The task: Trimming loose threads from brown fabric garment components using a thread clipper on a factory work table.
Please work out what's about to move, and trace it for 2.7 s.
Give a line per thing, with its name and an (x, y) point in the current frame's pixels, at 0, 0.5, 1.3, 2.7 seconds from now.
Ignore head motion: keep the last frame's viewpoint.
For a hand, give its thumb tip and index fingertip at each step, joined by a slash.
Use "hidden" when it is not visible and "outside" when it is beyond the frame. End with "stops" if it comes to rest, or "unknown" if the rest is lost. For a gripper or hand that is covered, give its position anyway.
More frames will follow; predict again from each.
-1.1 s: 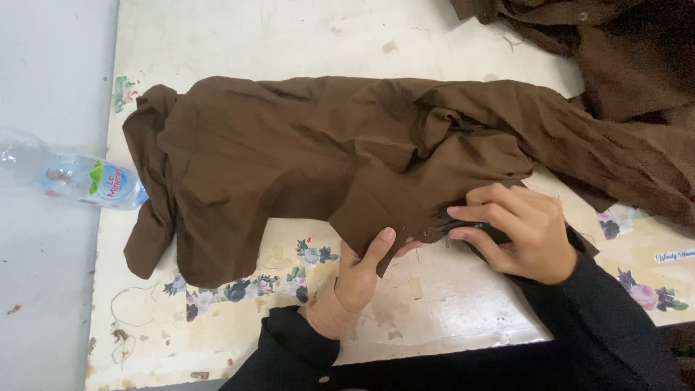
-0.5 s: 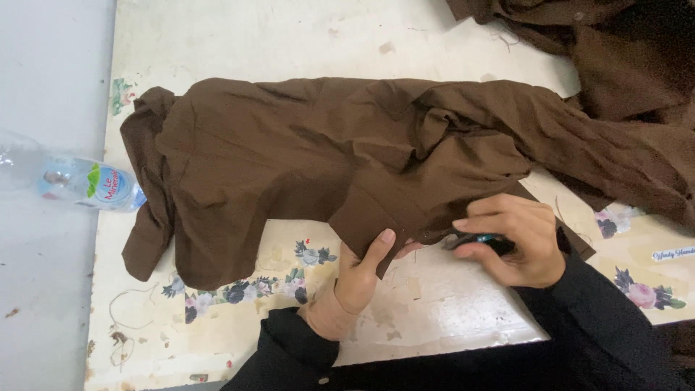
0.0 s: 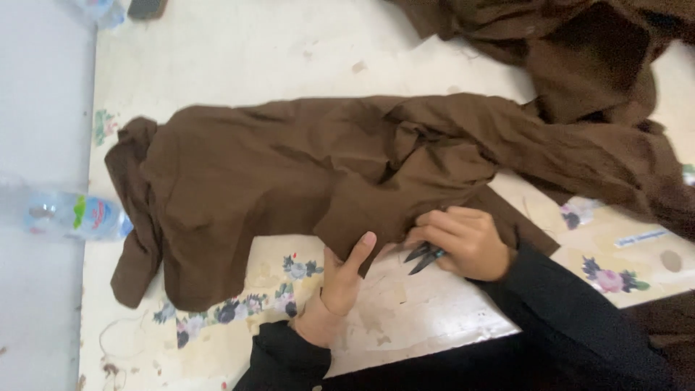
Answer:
brown shirt: (331, 179) (351, 188) (359, 242) (296, 223)
black thread clipper: (427, 255) (423, 272) (459, 194) (463, 176)
left hand: (365, 231)/(357, 211) (381, 238)/(383, 218) (350, 173)/(340, 229) (268, 167)/(317, 196)
right hand: (424, 246)/(410, 239) (413, 256)/(396, 247) (450, 161)/(420, 172) (437, 181)/(427, 144)

